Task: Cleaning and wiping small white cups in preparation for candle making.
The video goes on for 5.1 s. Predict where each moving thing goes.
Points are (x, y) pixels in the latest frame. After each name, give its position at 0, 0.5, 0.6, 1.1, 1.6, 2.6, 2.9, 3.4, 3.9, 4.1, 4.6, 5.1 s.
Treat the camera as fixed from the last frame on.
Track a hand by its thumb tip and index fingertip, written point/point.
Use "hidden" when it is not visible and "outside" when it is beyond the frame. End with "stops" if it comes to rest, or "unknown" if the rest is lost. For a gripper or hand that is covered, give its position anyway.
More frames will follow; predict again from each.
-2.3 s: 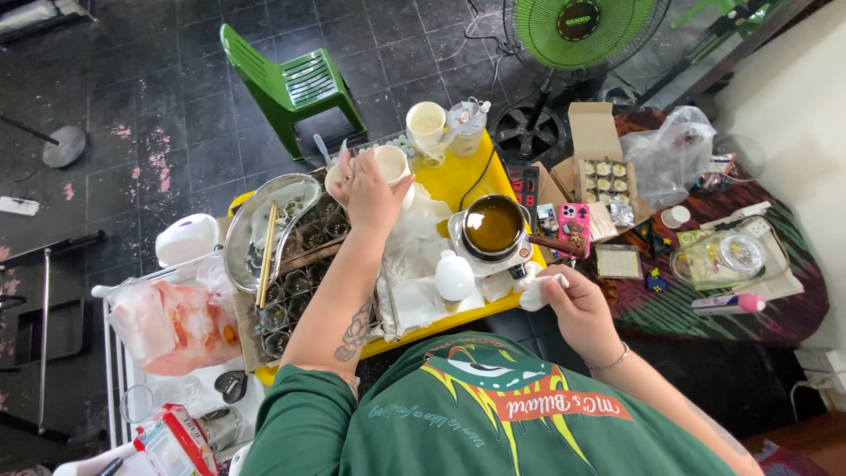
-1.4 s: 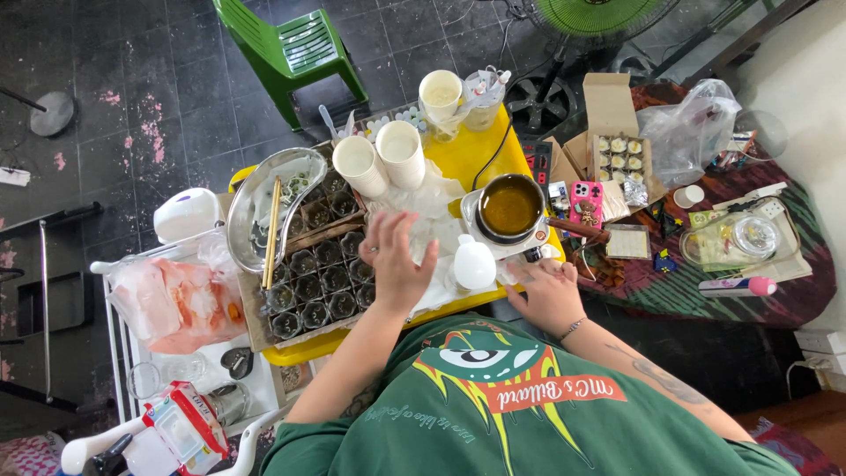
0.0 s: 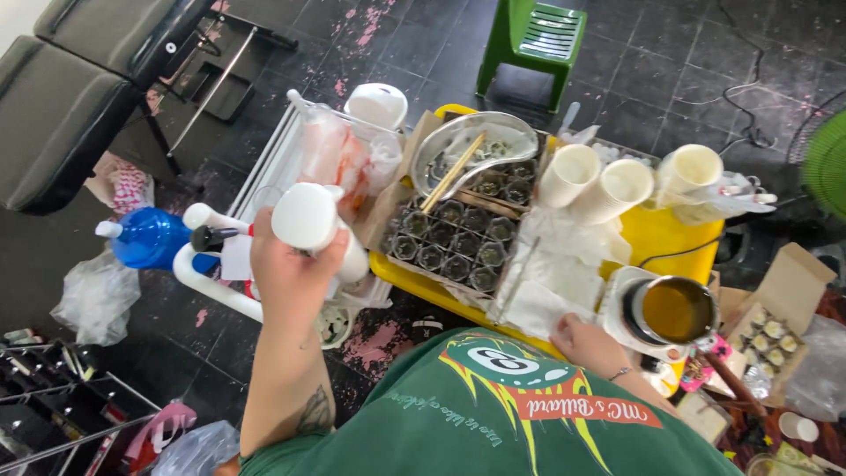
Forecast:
white plastic bottle: (319, 230) (288, 235) (288, 232) (290, 238) (315, 250) stops
taller stack of white paper cups: (613, 190) (613, 190) (613, 190) (613, 190) (613, 190) (613, 190) (624, 190) (673, 209) (709, 216) (710, 212) (741, 214) (741, 214)
stack of white paper cups: (568, 176) (568, 176) (568, 176) (568, 176) (568, 176) (568, 176) (568, 176) (568, 176) (568, 176) (568, 176) (579, 168) (644, 195)
left hand: (348, 235)/(318, 202) (302, 241)/(277, 229) (300, 242)/(278, 229) (300, 248)/(274, 234) (365, 217)/(335, 179) (555, 312)/(561, 298) (532, 304)/(534, 293) (516, 300)/(518, 290) (510, 304)/(510, 292) (506, 298)/(507, 289) (500, 293)/(502, 284) (506, 291)/(508, 283)
right hand: (552, 339)/(561, 330) (537, 323)/(555, 324) (535, 322)/(554, 323) (532, 319)/(549, 319) (543, 306)/(552, 310) (630, 226)/(671, 196) (618, 204)/(640, 206) (672, 215)/(692, 236) (690, 227)/(715, 231) (696, 226)/(737, 217) (555, 197)/(584, 175) (629, 202)/(659, 213)

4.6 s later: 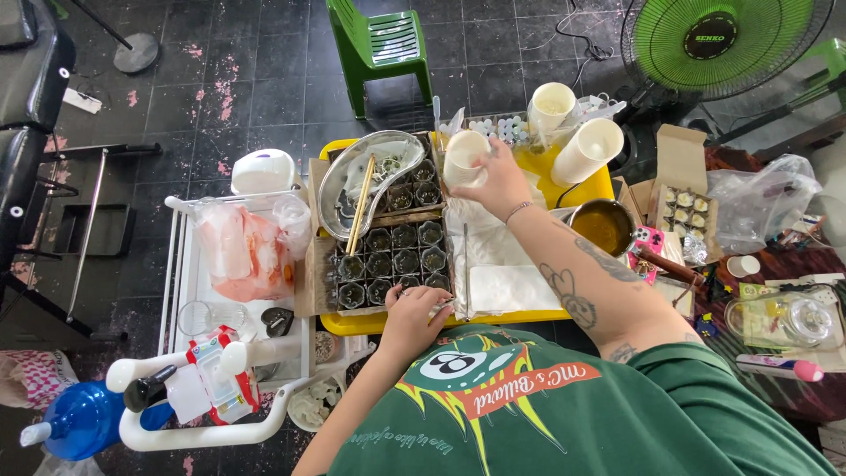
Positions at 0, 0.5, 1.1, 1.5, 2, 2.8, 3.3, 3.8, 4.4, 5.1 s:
stack of white paper cups: (464, 159) (527, 157) (531, 160) (538, 153) (544, 162) (547, 161) (543, 157) (559, 157) stops
wrinkled white paper towel: (476, 212) (476, 212) (494, 187) (490, 197) stops
left hand: (449, 308)/(446, 298) (453, 304)/(451, 295) (508, 216)/(511, 195) (512, 229)/(491, 206) (514, 215)/(525, 193) (517, 228)/(523, 203) (517, 262)/(519, 238) (381, 259)/(382, 250) (342, 184)/(335, 189) (326, 198)/(316, 198)
right hand: (454, 198)/(468, 167) (516, 173)/(544, 171) (515, 172)/(539, 171) (526, 172)/(545, 164) (543, 177)/(557, 154) (553, 177)/(561, 165) (548, 170)/(555, 149) (496, 307)/(502, 298) (509, 308)/(514, 310) (504, 304)/(511, 303)

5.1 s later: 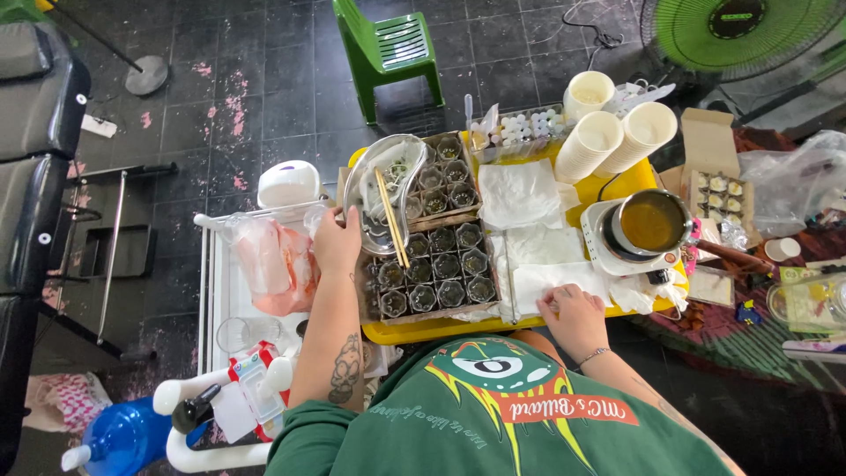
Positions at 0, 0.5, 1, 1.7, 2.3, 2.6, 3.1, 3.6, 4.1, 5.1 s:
clean white tissue sheet: hidden hidden (275, 248) (275, 246) (224, 252) (279, 238) (505, 286) (579, 288) (592, 295) (600, 262)
left hand: (352, 209)/(341, 210) (225, 265)/(217, 262) (273, 262)/(276, 272) (280, 263)/(278, 266) (201, 263)/(199, 263) (238, 254)/(243, 247) (464, 271)/(468, 272) (528, 229)/(517, 217) (461, 161)/(442, 147) (553, 200)/(530, 181)
right hand: (540, 304)/(547, 302) (532, 301)/(540, 300) (532, 299)/(542, 302) (531, 297)/(540, 301) (531, 293)/(542, 299) (530, 279)/(539, 282) (513, 273)/(505, 263) (602, 273)/(584, 271) (608, 293)/(594, 287) (637, 241)/(604, 237)

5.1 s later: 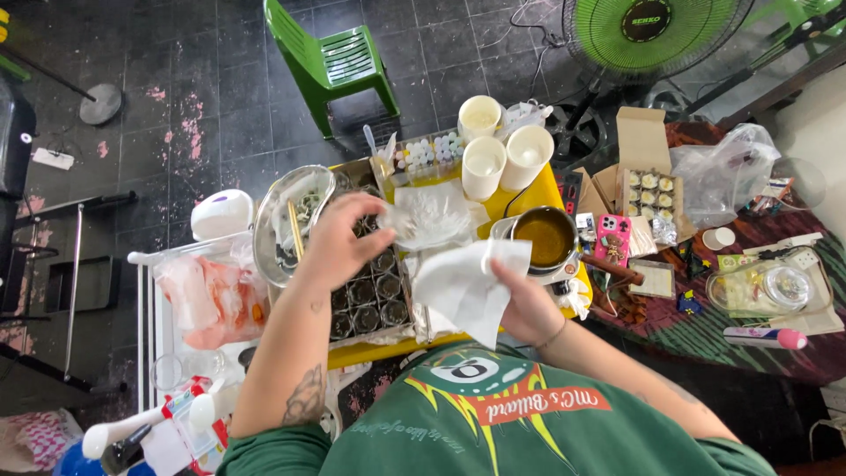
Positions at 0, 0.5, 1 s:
clean white tissue sheet: (469, 284) (471, 309) (470, 324)
small clear glass jar: (394, 225) (444, 308) (467, 312)
left hand: (394, 233)/(383, 212) (454, 326)/(438, 284) (472, 334)/(457, 299)
right hand: (498, 263)/(476, 258) (473, 280)/(444, 265) (475, 276)/(459, 274)

